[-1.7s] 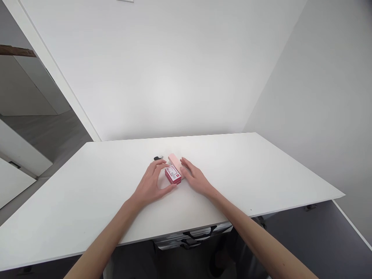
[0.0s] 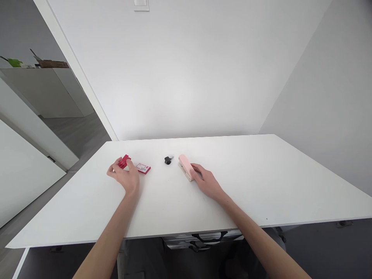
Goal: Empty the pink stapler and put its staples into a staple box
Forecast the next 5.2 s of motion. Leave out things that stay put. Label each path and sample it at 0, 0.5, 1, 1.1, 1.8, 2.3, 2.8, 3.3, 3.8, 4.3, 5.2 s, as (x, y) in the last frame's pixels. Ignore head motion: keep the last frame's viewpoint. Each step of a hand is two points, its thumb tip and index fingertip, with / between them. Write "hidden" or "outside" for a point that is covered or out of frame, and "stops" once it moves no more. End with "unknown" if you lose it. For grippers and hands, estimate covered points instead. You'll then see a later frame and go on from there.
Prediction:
pink stapler: (187, 167) (187, 167) (187, 167) (186, 167) (187, 168) (186, 167) (186, 167) (187, 166) (187, 167) (188, 170) (190, 177)
red and white staple box: (123, 160) hidden hidden hidden hidden hidden (126, 179) stops
black binder clips: (168, 160) (168, 160) (168, 160) (168, 160) (168, 160) (168, 160) (168, 160) (166, 159) (134, 162) stops
left hand: (129, 162)/(123, 158) (125, 162)/(119, 158) (131, 167)/(124, 161) (137, 167)/(122, 161) (134, 167)/(120, 159) (130, 172)/(117, 158) (150, 166)/(154, 162) (166, 168)/(171, 163) (152, 168)/(149, 162) (171, 174)/(174, 167) (186, 183)/(185, 182)
right hand: (192, 169)/(189, 166) (193, 169)/(189, 166) (193, 170)/(189, 166) (193, 170)/(189, 166) (193, 170)/(189, 167) (193, 170)/(190, 167) (193, 171)/(189, 167) (192, 171)/(189, 166) (192, 172)/(189, 167) (195, 177)/(190, 171) (189, 179)/(188, 177)

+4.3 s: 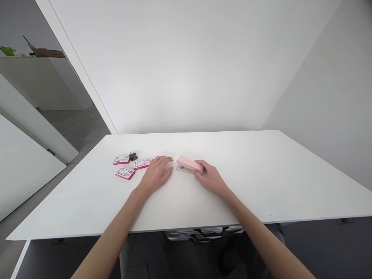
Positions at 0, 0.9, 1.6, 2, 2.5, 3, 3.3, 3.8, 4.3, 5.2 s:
pink stapler: (189, 165) (192, 172) (193, 172) (193, 173) (193, 173) (194, 172) (193, 173) (193, 173) (195, 173) (197, 176)
left hand: (172, 168)/(175, 162) (188, 178)/(187, 177) (190, 180)/(187, 179) (189, 179)/(193, 178) (189, 180)/(191, 177) (188, 179)/(192, 178) (187, 177)/(189, 179) (187, 175)/(187, 180) (188, 177)/(191, 178) (190, 179)/(192, 180)

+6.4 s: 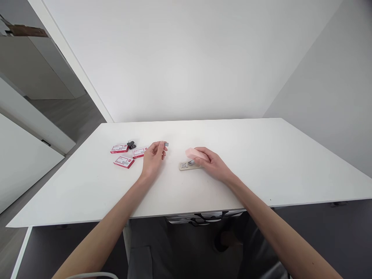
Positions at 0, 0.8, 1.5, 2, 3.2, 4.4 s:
pink stapler: (195, 158) (170, 144) (153, 143) stops
red and white staple box: (140, 153) (140, 153) (140, 153) (140, 153) (161, 165) (193, 173)
strip of metal staples: (166, 144) (172, 147) (163, 144) (180, 151) (202, 179) (206, 169)
left hand: (164, 142)/(167, 146) (171, 145)/(173, 151) (161, 142)/(163, 146) (156, 151)/(156, 149) (163, 171)/(159, 162) (198, 182)/(194, 169)
right hand: (195, 158)/(192, 153) (175, 150)/(173, 138) (168, 142)/(168, 144) (181, 150)/(181, 154) (206, 177)/(205, 181) (209, 167)/(208, 172)

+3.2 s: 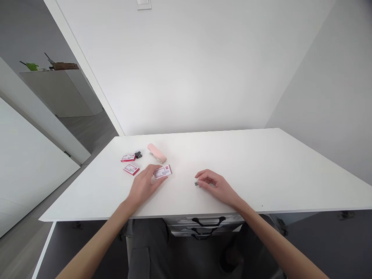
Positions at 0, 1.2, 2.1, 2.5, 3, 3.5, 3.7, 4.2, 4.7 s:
red and white staple box: (163, 171) (190, 178) (191, 186) (191, 186) (191, 185) (192, 184) stops
strip of metal staples: (196, 184) (200, 175) (183, 180) (183, 181) hidden hidden hidden hidden hidden
left hand: (165, 177)/(162, 169) (194, 186)/(191, 175) (181, 176)/(185, 172) (181, 176)/(185, 173) (183, 178)/(185, 174) (183, 176)/(186, 173) (184, 178)/(187, 173) (192, 189)/(192, 179) (192, 188)/(192, 180)
right hand: (199, 182)/(199, 185) (202, 173)/(203, 177) (185, 178)/(185, 180) (187, 179)/(186, 177) (197, 191)/(193, 182) (198, 190)/(193, 181) (198, 190)/(193, 180) (197, 188)/(195, 180) (199, 187)/(197, 180)

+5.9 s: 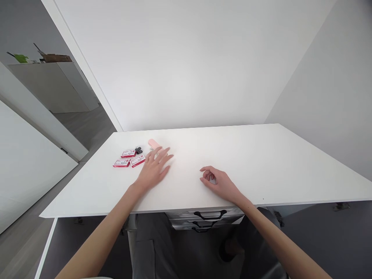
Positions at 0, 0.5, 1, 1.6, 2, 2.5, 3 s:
pink stapler: (155, 146) (150, 149) (146, 150) stops
left hand: (167, 166)/(172, 157) (163, 161)/(160, 159) (167, 161)/(164, 154) (184, 154)/(181, 148) (192, 151)/(189, 144) stops
right hand: (203, 179)/(200, 174) (203, 178)/(200, 175) (202, 178)/(200, 175) (197, 153)/(196, 155) (196, 148)/(195, 153) (195, 150)/(194, 155) (197, 153)/(194, 156)

